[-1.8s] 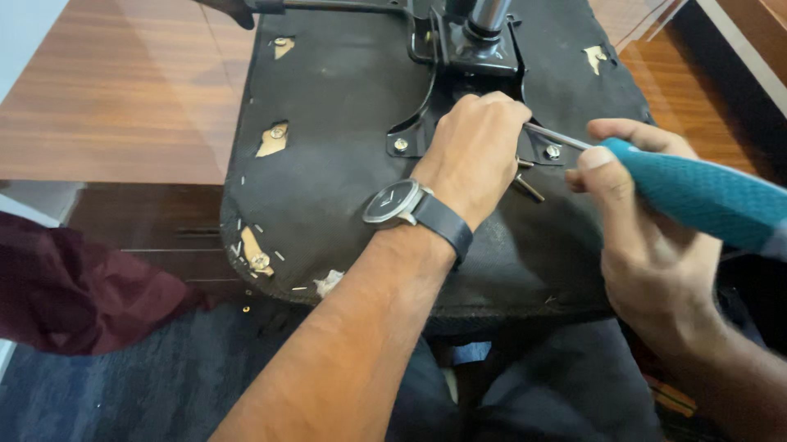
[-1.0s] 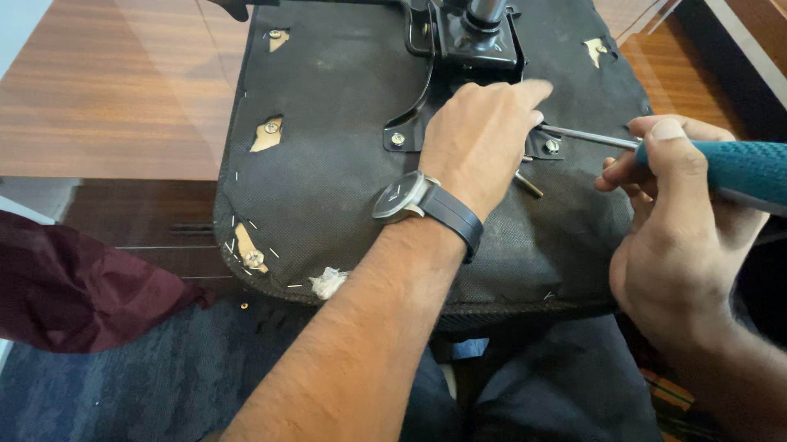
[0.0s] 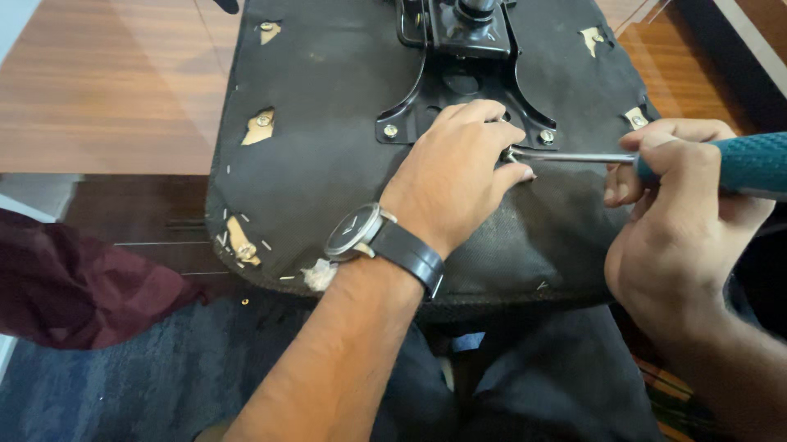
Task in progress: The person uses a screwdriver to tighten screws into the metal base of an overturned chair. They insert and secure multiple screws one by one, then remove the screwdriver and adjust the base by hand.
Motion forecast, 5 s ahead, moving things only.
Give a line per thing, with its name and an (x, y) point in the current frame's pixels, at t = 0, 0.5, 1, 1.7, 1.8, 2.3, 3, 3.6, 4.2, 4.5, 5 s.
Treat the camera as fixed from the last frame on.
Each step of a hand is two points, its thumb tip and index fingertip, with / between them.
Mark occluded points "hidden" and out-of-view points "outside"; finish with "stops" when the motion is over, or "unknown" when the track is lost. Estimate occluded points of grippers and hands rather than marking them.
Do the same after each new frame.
teal-handled screwdriver: (695, 162) (720, 181) (703, 150) (652, 125) (652, 125) (639, 134) (619, 145) (600, 157) (617, 122) (584, 131) (570, 148)
long metal bolt: (523, 179) (523, 185) (506, 129) (506, 129) (506, 129) (506, 129) (506, 129) (506, 129) (506, 129) hidden hidden
left hand: (526, 171)/(521, 137) (514, 168)/(509, 157) (481, 112)/(483, 101) (476, 66)/(479, 30) (468, 75)/(469, 30) (459, 79)/(437, 37) (460, 76)/(440, 46) (484, 105)/(470, 117) (485, 115)/(481, 103) (486, 131)/(479, 111) (485, 127)/(479, 119)
right hand: (667, 147)/(647, 167) (678, 162)/(663, 170) (660, 127)/(677, 119) (588, 122)/(618, 78) (590, 124)/(621, 80) (580, 134)/(607, 90) (549, 145)/(566, 96) (525, 158)/(546, 106) (547, 130)/(572, 92) (582, 167)/(647, 123) (567, 194)/(626, 133)

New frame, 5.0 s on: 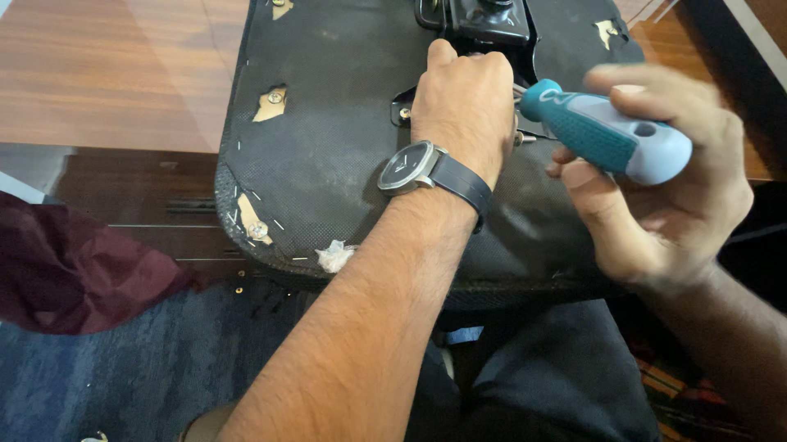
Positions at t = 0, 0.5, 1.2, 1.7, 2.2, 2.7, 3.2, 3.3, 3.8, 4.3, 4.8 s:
teal-handled screwdriver: (590, 124) (570, 140) (606, 122) (591, 136) (565, 93) (565, 86) (569, 89) (580, 92) (579, 104) (561, 87) (572, 94)
left hand: (495, 109)/(489, 101) (499, 97)/(494, 96) (544, 85)/(493, 99) (516, 91)/(493, 87) (504, 100)/(504, 92) (512, 93)/(508, 81) (514, 96)/(507, 91) (512, 97)/(504, 91) (506, 111)/(505, 85) (501, 94)/(497, 89) (503, 106)/(498, 98)
right hand: (585, 170)/(648, 109) (577, 186)/(638, 122) (628, 143)/(648, 98) (590, 141)/(654, 90) (497, 117)/(522, 59) (512, 115)/(522, 62) (510, 112)/(536, 65) (510, 106)/(549, 65) (519, 112)/(531, 74) (512, 109)/(535, 66) (517, 112)/(536, 64)

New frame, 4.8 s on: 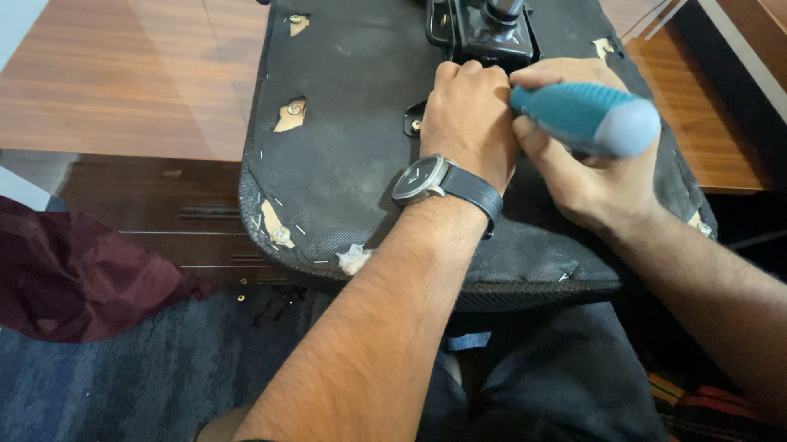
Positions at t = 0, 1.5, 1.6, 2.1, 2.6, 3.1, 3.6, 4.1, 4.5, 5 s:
teal-handled screwdriver: (569, 112) (577, 113) (568, 113) (579, 110) (570, 105) (586, 110) (601, 115) (561, 105) (592, 118) (591, 116)
left hand: (503, 122)/(498, 115) (501, 122)/(499, 105) (503, 118)/(501, 105) (505, 112)/(502, 110) (502, 113)/(499, 106) (504, 106)/(497, 101) (504, 105)/(500, 100) (508, 108)/(500, 103) (507, 108)/(501, 97) (509, 106)/(501, 92)
right hand: (518, 128)/(536, 84) (521, 130)/(549, 83) (517, 132)/(546, 84) (517, 126)/(542, 80) (516, 127)/(549, 85) (517, 118)/(558, 76) (514, 110)/(555, 75) (518, 125)/(538, 81) (518, 125)/(529, 91) (522, 128)/(536, 81)

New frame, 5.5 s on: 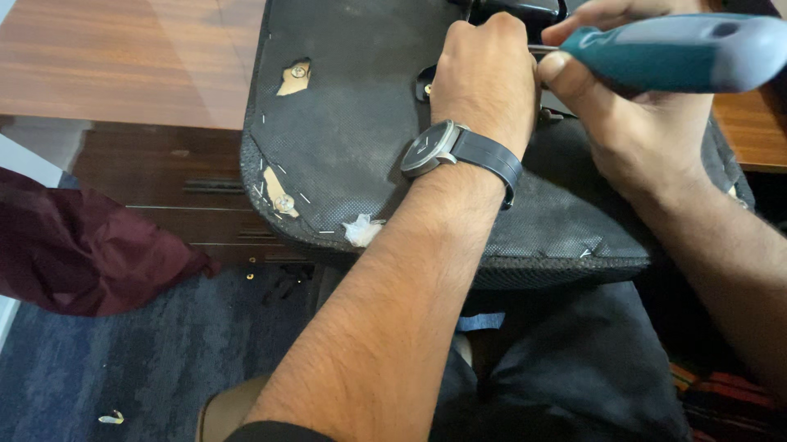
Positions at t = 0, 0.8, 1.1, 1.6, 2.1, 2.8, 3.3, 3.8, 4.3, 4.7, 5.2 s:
teal-handled screwdriver: (639, 53) (606, 47) (637, 47) (680, 23) (690, 29) (694, 38) (704, 33) (708, 37) (702, 40) (702, 37) (696, 36)
left hand: (529, 61)/(509, 49) (529, 71)/(521, 62) (527, 76)/(523, 49) (513, 63)/(509, 37) (526, 68)/(518, 59) (522, 63)/(516, 55) (526, 60)/(518, 40) (521, 24)/(519, 19) (516, 44)/(519, 17) (520, 31)/(518, 27) (510, 32)/(511, 21)
right hand: (556, 74)/(581, 42) (542, 86)/(564, 27) (548, 75)/(580, 19) (621, 41)/(607, 37) (650, 40)/(633, 45) (641, 48)/(625, 42) (644, 47)/(635, 30) (662, 48)/(651, 40) (664, 55)/(644, 49) (665, 47)/(641, 48) (656, 46)/(637, 42)

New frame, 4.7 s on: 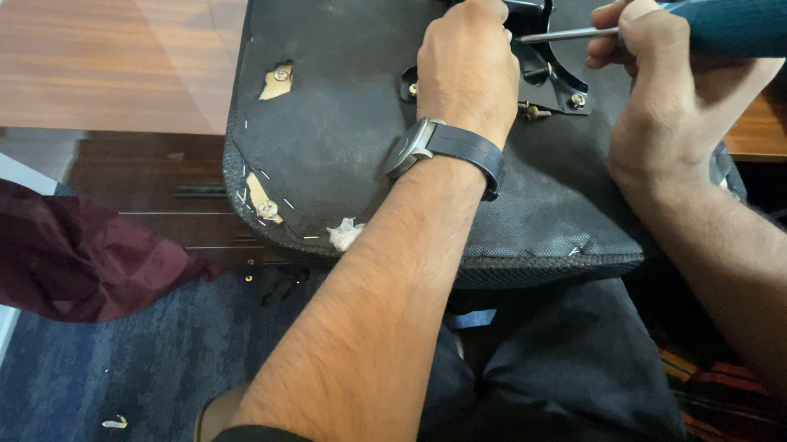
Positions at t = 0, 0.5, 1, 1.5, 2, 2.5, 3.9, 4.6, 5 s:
teal-handled screwdriver: (682, 27) (677, 26) (675, 37) (663, 44) (662, 42) (661, 40) (657, 48) (631, 55) (657, 41)
left hand: (504, 27)/(501, 23) (493, 28)/(495, 17) (491, 27)/(486, 16) (497, 31)/(497, 14) (499, 32)/(492, 22) (497, 25)/(502, 7) (496, 30)/(493, 28) stops
right hand: (646, 38)/(623, 40) (637, 37)/(618, 34) (632, 53)/(618, 44) (616, 55)/(597, 39) (607, 54)/(587, 41) (586, 43)/(583, 40) (585, 61)/(582, 68) (562, 79)/(563, 71) (597, 61)/(581, 65)

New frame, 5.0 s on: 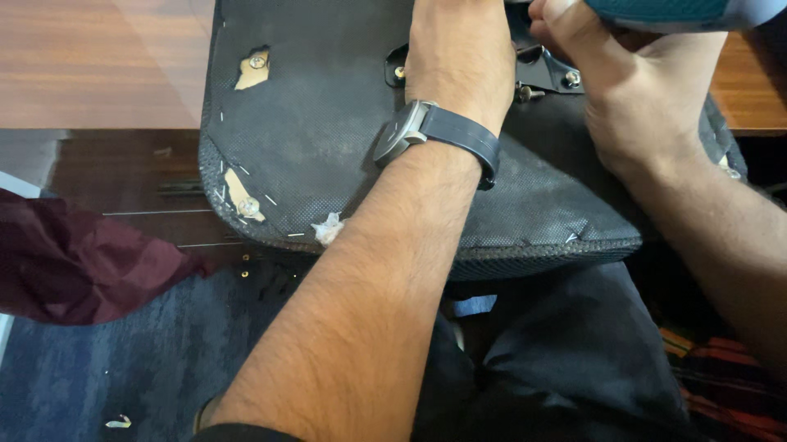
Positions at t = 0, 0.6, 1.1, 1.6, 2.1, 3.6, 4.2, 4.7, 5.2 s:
teal-handled screwdriver: (646, 11) (651, 14) (678, 9) (686, 11) (692, 11) (686, 9) (691, 4) (662, 2) outside
left hand: (485, 18)/(481, 4) (497, 31)/(490, 16) (481, 28)/(483, 7) (483, 23)/(480, 11) (488, 7)/(482, 13) outside/(485, 1) (485, 6)/(482, 2) (498, 2)/(492, 4) (496, 9)/(489, 1)
right hand: (583, 35)/(567, 41) (645, 11)/(599, 29) (635, 15)/(599, 28) (630, 8)/(601, 16) (633, 12)/(611, 12) (631, 22)/(603, 14) (648, 9)/(615, 3) (615, 21)/(590, 20) (562, 31)/(558, 26)

